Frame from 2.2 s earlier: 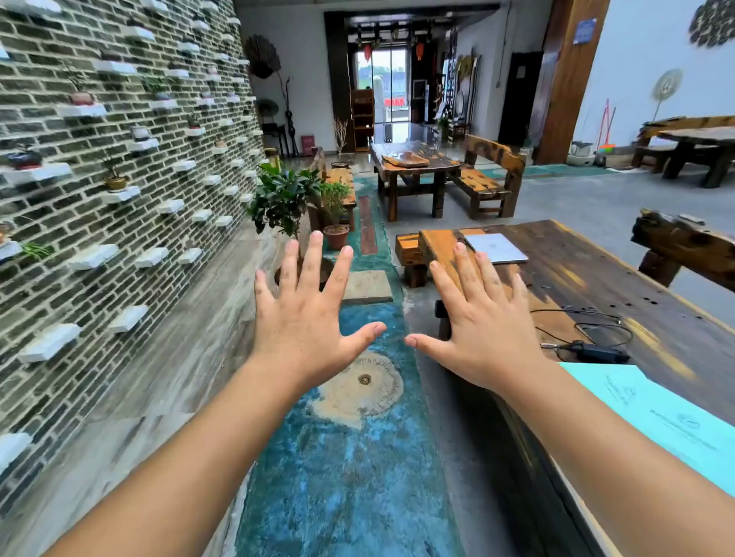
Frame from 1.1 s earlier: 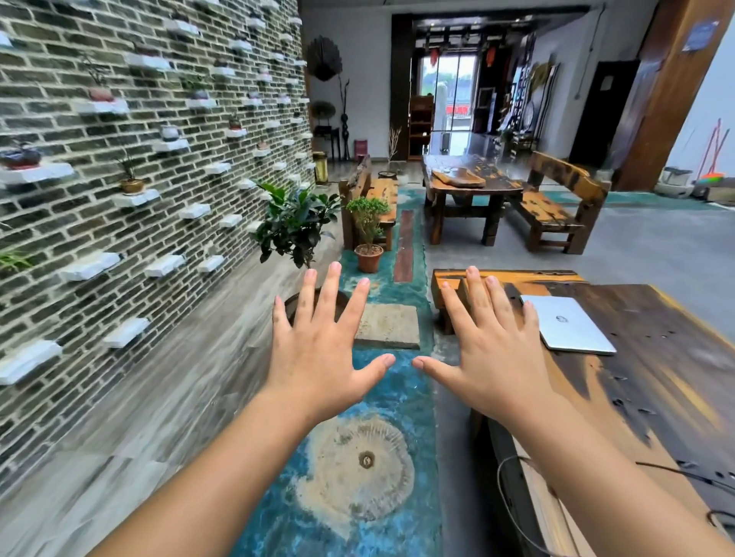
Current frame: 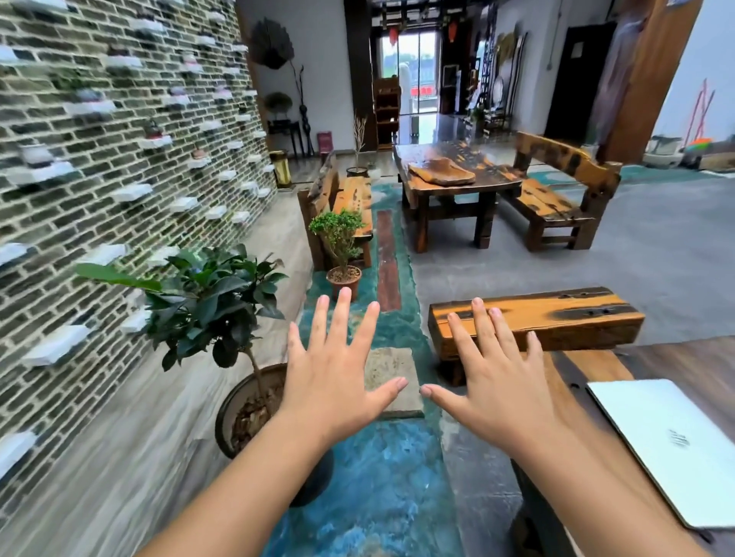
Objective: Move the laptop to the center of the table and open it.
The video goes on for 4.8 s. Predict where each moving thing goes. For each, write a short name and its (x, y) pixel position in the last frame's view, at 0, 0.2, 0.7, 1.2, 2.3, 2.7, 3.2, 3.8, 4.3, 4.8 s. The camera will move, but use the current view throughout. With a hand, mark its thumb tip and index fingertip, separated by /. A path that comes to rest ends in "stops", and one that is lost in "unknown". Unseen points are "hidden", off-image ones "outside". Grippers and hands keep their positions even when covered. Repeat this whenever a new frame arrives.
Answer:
silver HP laptop: (678, 446) (678, 446) (678, 446) (678, 446) (678, 446) (673, 440) (666, 449) (661, 435) (662, 447) outside
left hand: (403, 374)/(370, 298) (435, 327)/(409, 267) (531, 295)/(528, 254) (612, 340)/(644, 307) (663, 392)/(674, 378) (641, 388)/(634, 380) (655, 392)/(628, 386) (646, 388)/(629, 385) (649, 392)/(635, 389) (720, 493)/(699, 482)
right hand: (423, 378)/(454, 312) (448, 329)/(477, 280) (540, 300)/(582, 282) (624, 363)/(703, 379) (707, 448)/outside (705, 476)/outside outside (712, 455)/(725, 478) (719, 477)/(727, 503) outside

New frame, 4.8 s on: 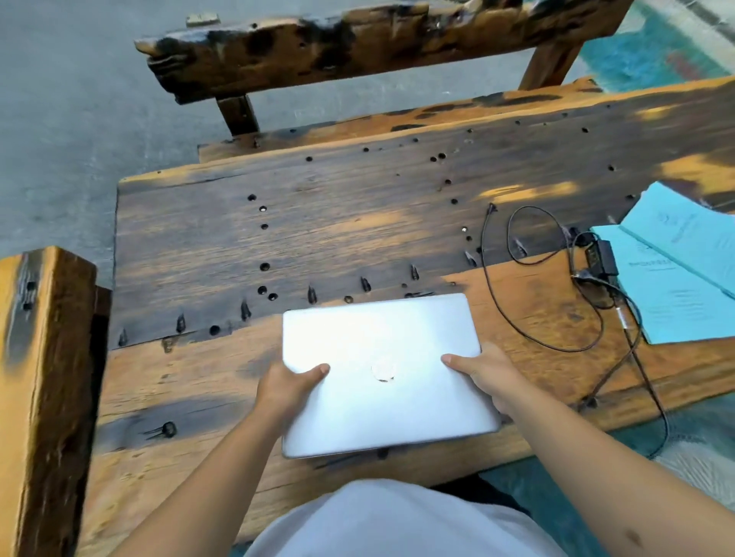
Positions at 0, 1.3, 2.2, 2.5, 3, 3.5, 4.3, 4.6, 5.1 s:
silver HP laptop: (385, 371) (454, 330) (469, 319) (467, 320) (466, 321) (466, 320) (471, 315) stops
left hand: (327, 366)/(311, 369) (415, 326)/(393, 339) (432, 313)/(403, 324) (430, 316)/(401, 327) (429, 318)/(399, 328) (432, 327)/(397, 325) (435, 388)/(407, 371) (438, 381)/(403, 362) (448, 374)/(403, 356)
right hand: (441, 358)/(447, 353) (503, 312)/(509, 302) (514, 304)/(536, 298) (513, 303)/(536, 296) (511, 306)/(536, 294) (513, 315)/(536, 295) (506, 369)/(486, 333) (495, 370)/(481, 334) (493, 367)/(484, 350)

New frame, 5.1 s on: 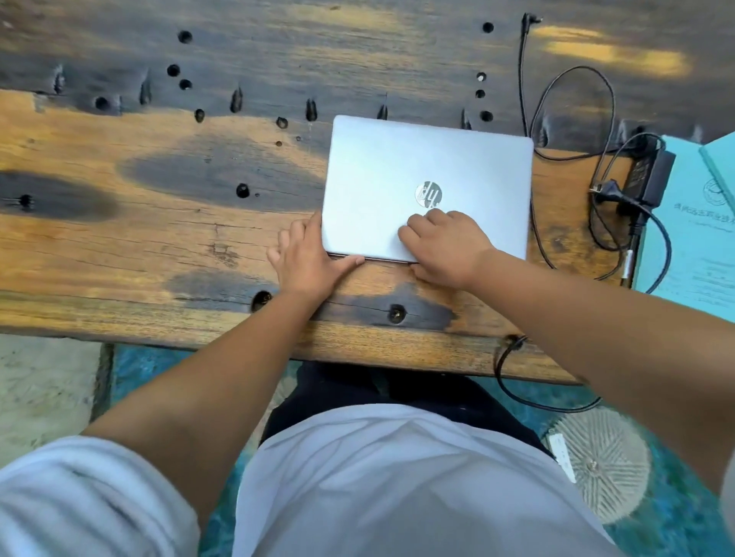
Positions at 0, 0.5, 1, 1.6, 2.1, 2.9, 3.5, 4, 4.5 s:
silver HP laptop: (427, 193) (428, 193) (427, 191) (427, 187) (431, 183) (434, 178) (434, 175) (441, 121) (439, 113)
left hand: (364, 255)/(322, 217) (363, 254)/(322, 219) (360, 252)/(322, 215) (361, 251)/(320, 215) (362, 254)/(323, 213) (360, 258)/(327, 244) (362, 256)/(321, 204) stops
right hand: (419, 265)/(419, 242) (419, 262)/(420, 243) (412, 265)/(408, 234) (415, 262)/(417, 240) (427, 255)/(430, 247) (460, 248)/(441, 240) (471, 96)/(485, 111) outside outside

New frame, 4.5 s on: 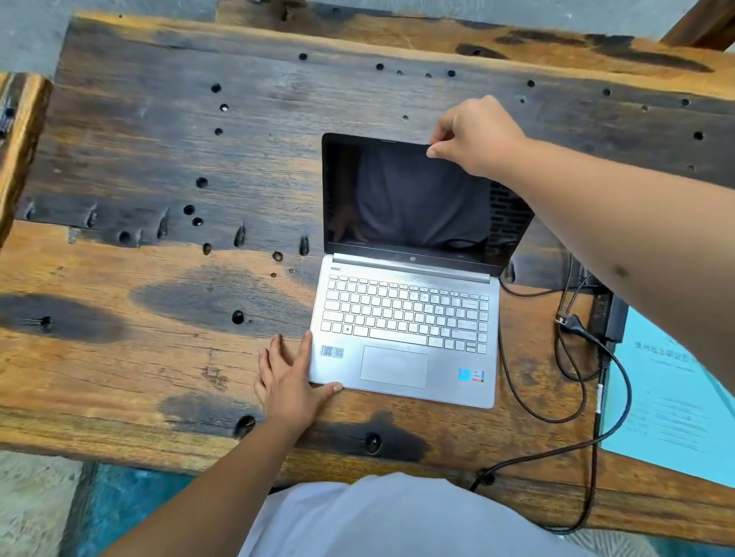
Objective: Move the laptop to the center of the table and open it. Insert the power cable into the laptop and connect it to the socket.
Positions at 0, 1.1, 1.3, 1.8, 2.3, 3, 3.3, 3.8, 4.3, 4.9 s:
black laptop charger with power cable: (610, 318) (610, 318) (610, 318) (610, 318) (610, 318) (617, 317) (628, 318) stops
left hand: (341, 382)/(305, 329) (342, 381)/(307, 331) (344, 382)/(308, 331) (340, 367)/(307, 337) (346, 368)/(309, 341) (487, 346)/(480, 340) (513, 343)/(519, 351) (529, 380)/(535, 386) (511, 306)/(525, 303) (503, 342)/(515, 340)
right hand: (428, 152)/(435, 151) (467, 286)/(471, 256) (471, 402)/(485, 362) (469, 393)/(481, 374) (473, 398)/(478, 380) (508, 366)/(515, 372) (511, 406)/(521, 415) (540, 313)/(535, 314) (501, 380)/(497, 381) (515, 320)/(506, 336)

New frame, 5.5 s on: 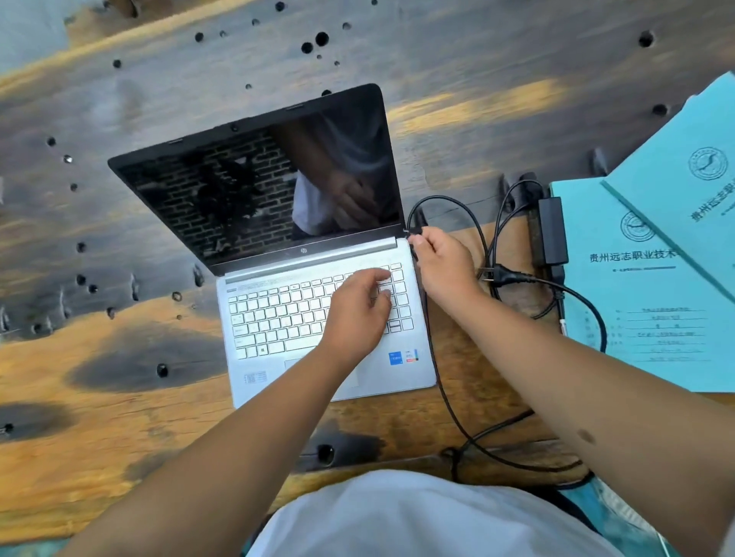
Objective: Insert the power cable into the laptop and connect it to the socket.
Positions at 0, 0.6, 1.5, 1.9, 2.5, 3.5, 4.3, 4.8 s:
black laptop charger with power cable: (548, 235) (551, 237) (549, 237) (551, 236) (551, 235) (549, 231) (550, 233) (546, 220)
left hand: (384, 291)/(390, 274) (425, 305)/(401, 257) (400, 261)/(416, 223) (418, 309)/(391, 264) (422, 310)/(387, 260) (419, 311)/(382, 262) (413, 310)/(381, 263) (420, 309)/(397, 263)
right hand: (415, 238)/(416, 259) (438, 262)/(431, 253) (431, 255)/(423, 247) (429, 253)/(419, 245) (428, 249)/(417, 242) (424, 257)/(414, 244) (412, 272)/(415, 242) (497, 264)/(500, 247)

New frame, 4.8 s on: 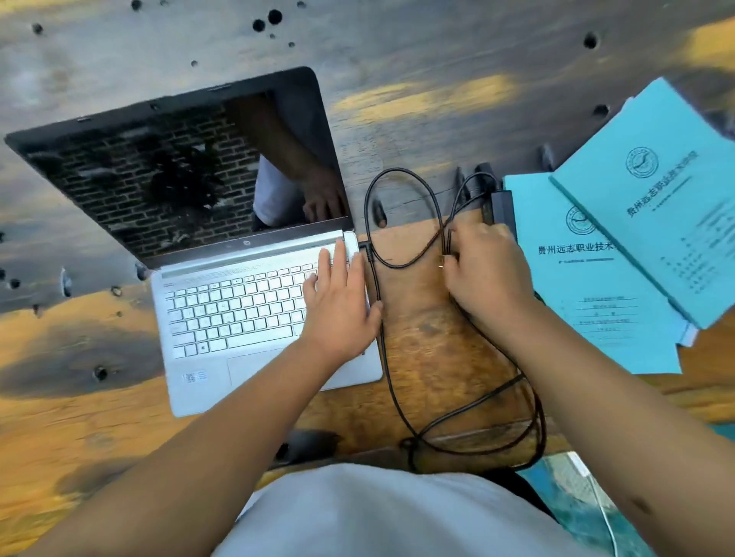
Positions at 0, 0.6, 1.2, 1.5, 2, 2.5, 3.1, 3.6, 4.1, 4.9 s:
black laptop charger with power cable: (498, 212) (503, 247) (588, 457) outside outside outside outside (586, 486) (550, 440) (533, 439)
left hand: (377, 301)/(355, 255) (437, 343)/(431, 316) outside outside outside outside outside (616, 478)/(607, 480) (583, 440)/(576, 441) (552, 433)/(564, 424)
right hand: (452, 255)/(455, 238) (488, 283)/(501, 294) outside outside outside outside outside (636, 488)/(639, 492) (576, 441)/(573, 439) (563, 440)/(558, 440)

